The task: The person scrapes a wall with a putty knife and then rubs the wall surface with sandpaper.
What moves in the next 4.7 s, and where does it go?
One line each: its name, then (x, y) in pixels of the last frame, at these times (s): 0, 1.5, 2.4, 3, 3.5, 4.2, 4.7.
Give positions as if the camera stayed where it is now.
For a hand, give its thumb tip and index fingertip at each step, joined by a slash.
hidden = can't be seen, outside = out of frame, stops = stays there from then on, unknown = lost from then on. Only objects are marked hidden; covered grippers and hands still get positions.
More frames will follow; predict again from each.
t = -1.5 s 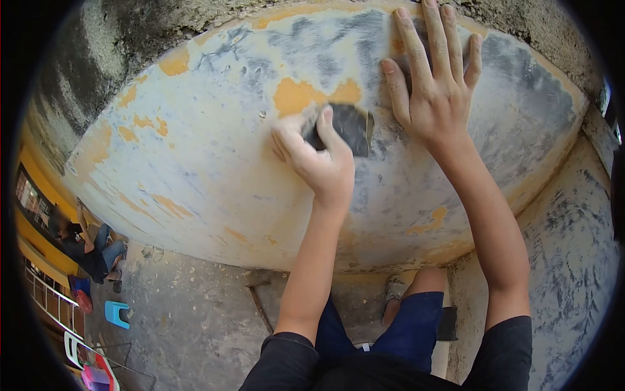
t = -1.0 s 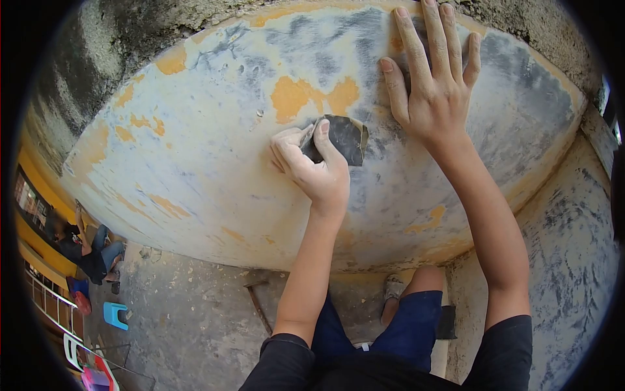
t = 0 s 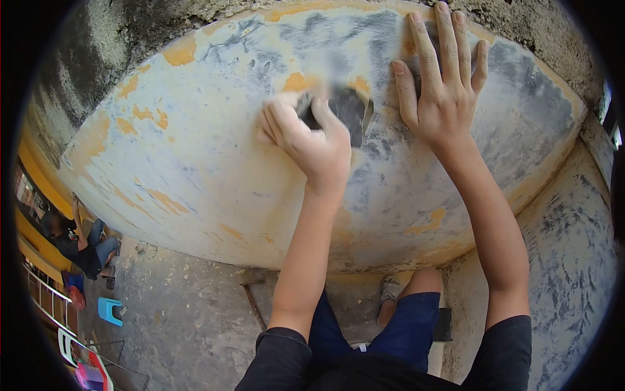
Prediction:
folded dark sandpaper: (339, 114) (341, 127) (349, 128) (349, 111) (351, 108) (343, 144) (343, 153)
left hand: (323, 92)/(307, 107) (326, 101)/(315, 117) (334, 99)/(325, 116) (336, 86)/(324, 103) (336, 88)/(324, 105) (328, 117)/(319, 132) (329, 133)/(318, 152)

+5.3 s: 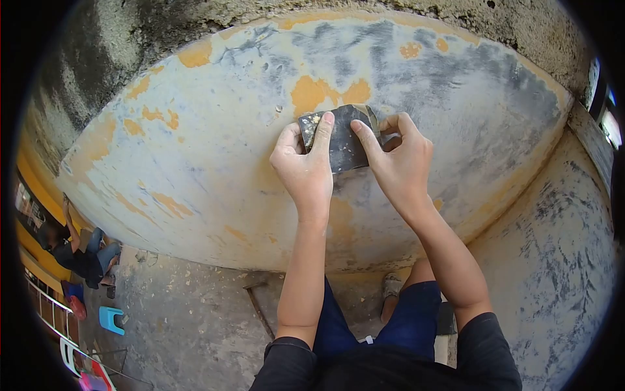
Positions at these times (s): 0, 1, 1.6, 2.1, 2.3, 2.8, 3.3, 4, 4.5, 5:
folded dark sandpaper: (340, 138) (342, 140) (344, 134) (346, 135) (343, 126) (345, 132) (341, 123) (344, 178) (377, 228) (361, 218)
left hand: (324, 114)/(321, 125) (333, 118)/(328, 130) (334, 111)/(333, 119) (331, 108)/(332, 122) (327, 103)/(330, 118) (331, 105)/(330, 120) (326, 102)/(324, 114) (327, 164)/(328, 172) (359, 228)/(330, 209) (352, 216)/(346, 217)
right hand: (359, 126)/(381, 134) (365, 120)/(375, 133) (353, 114)/(358, 126) (353, 112)/(358, 122) (352, 107)/(356, 116) (353, 110)/(359, 123) (349, 104)/(357, 117) (355, 189)/(362, 177) (380, 229)/(380, 217) (361, 237)/(382, 208)

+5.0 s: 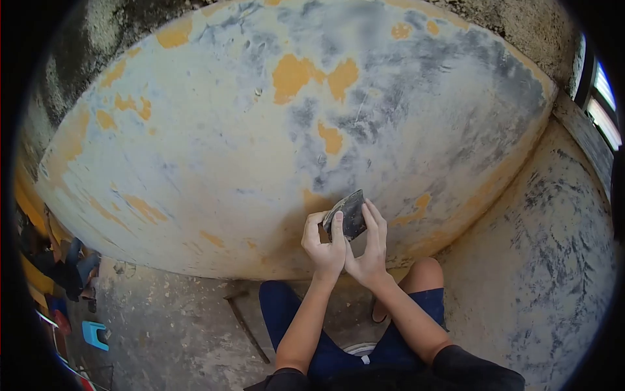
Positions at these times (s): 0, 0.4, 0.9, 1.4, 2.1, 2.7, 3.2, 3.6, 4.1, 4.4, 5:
folded dark sandpaper: (347, 215) (347, 223) (354, 230) (346, 158) (357, 165) (336, 156) (342, 161) (333, 146) (337, 138) (320, 132) (356, 134)
left hand: (337, 214)/(331, 215) (347, 233)/(340, 226) (340, 243)/(331, 217) (341, 207)/(301, 189) unknown
right hand: (348, 236)/(370, 203) (335, 255)/(353, 213) (345, 240)/(354, 214) (349, 172)/(339, 145) (349, 176)/(336, 151) (339, 170)/(320, 149) (341, 174)/(324, 155) (334, 160)/(312, 141) (342, 148)/(317, 129) (331, 146)/(304, 126) (363, 148)/(335, 130)

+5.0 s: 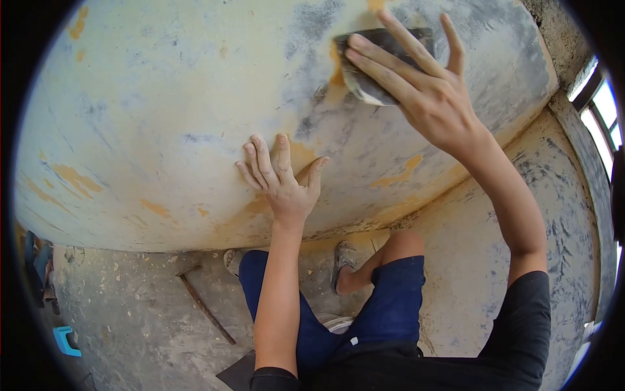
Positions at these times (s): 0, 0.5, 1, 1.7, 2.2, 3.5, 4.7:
folded dark sandpaper: (383, 64) (388, 71) (378, 71) (352, 62) (338, 69) (336, 41) (372, 135)
right hand: (389, 83)/(353, 53) (384, 83)/(348, 58) (379, 80)/(342, 57) (360, 85)/(321, 57) (332, 97)/(306, 66) (324, 71)/(316, 14) (354, 141)/(358, 109)

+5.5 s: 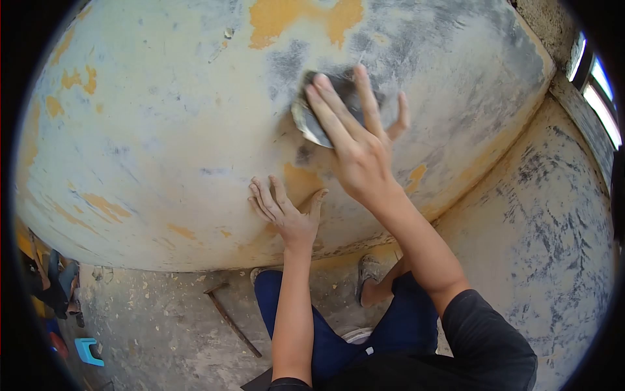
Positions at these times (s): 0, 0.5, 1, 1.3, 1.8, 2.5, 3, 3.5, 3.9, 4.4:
folded dark sandpaper: (333, 108) (358, 118) (361, 131) (342, 113) (348, 127) (352, 127) (337, 124) (325, 106) (339, 119) (324, 111)
right hand: (328, 126)/(313, 93) (349, 130)/(330, 100) (350, 143)/(335, 114) (336, 132)/(321, 100) (346, 139)/(329, 107) (344, 138)/(329, 111) (334, 138)/(317, 109) (321, 125)/(306, 90) (335, 135)/(317, 104) (323, 129)/(303, 99)

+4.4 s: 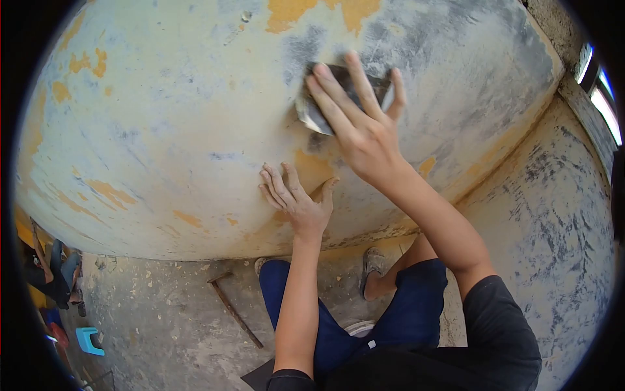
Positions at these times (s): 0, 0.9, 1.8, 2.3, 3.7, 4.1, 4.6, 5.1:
folded dark sandpaper: (338, 98) hidden (363, 73) (364, 70) (370, 73) (376, 80) (372, 79) (340, 72)

